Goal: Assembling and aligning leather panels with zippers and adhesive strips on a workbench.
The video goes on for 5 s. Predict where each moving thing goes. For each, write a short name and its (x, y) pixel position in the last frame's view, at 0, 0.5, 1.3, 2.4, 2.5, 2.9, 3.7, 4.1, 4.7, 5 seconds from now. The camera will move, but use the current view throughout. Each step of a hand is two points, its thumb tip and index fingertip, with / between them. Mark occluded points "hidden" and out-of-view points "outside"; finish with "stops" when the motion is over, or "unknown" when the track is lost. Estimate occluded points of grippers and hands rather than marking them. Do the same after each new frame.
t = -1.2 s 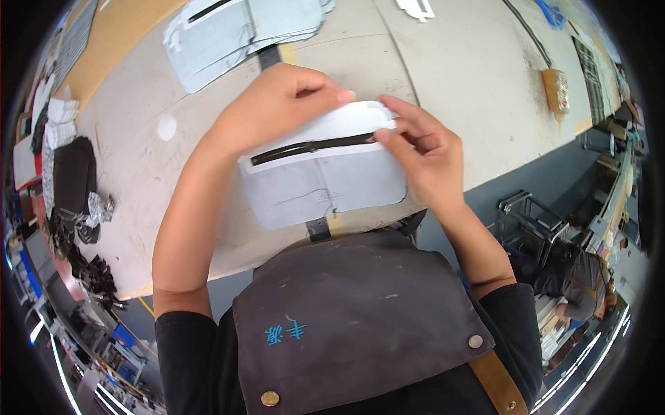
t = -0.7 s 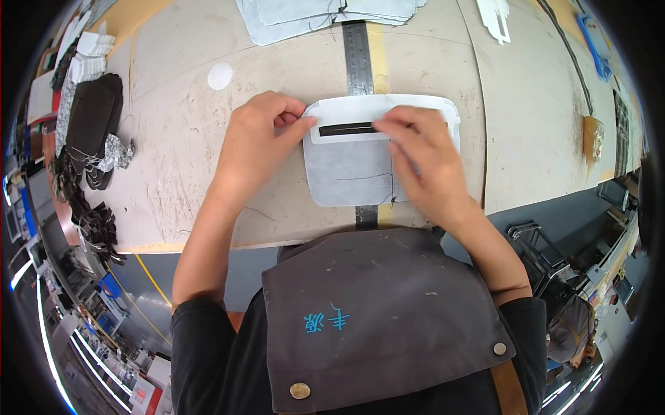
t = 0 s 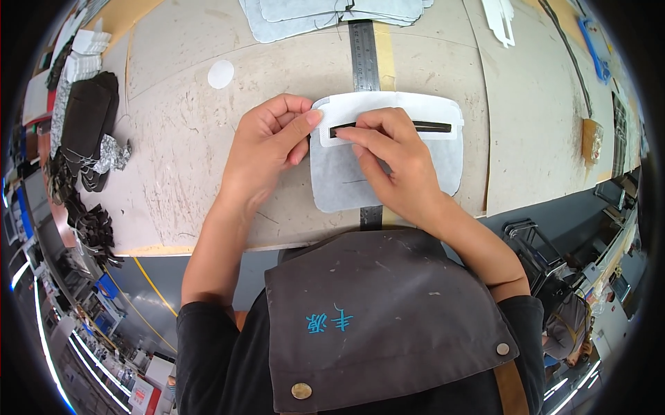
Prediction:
zippered leather panel, black with grey backing and white strip: (387, 150) (384, 148) (385, 149) (378, 148) (376, 146) (380, 141) (381, 145) (286, 155) (292, 168) (285, 169)
left hand: (319, 112)/(319, 114) (317, 110)/(318, 112) (318, 133)/(313, 129) (360, 162)/(352, 105) (346, 147)/(341, 97) (331, 113)/(336, 84) (338, 117)/(323, 111) (288, 164)/(257, 116) (269, 199)/(228, 158) (252, 193)/(213, 159)
right hand: (362, 152)/(342, 135) (362, 154)/(335, 137) (359, 150)/(339, 121) (394, 160)/(404, 105) (395, 157)/(406, 103) (400, 156)/(396, 123) (353, 180)/(358, 119) (341, 119)/(337, 78) (324, 177)/(309, 121) (333, 172)/(327, 107)

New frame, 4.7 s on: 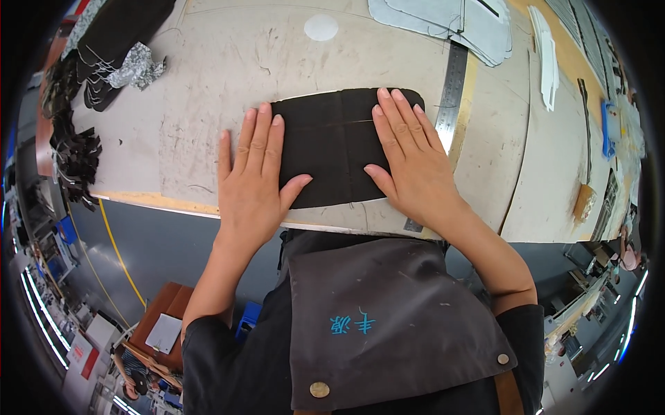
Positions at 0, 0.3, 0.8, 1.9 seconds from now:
zippered leather panel, black with grey backing and white strip: (341, 148) (336, 146) (339, 142) (413, 10)
left hand: (300, 174)/(276, 115) (287, 161)/(260, 111) (284, 134)/(276, 128) outside
right hand: (367, 167)/(375, 109) (378, 165)/(397, 103) (339, 181)/(352, 112) (450, 48)/(479, 32)

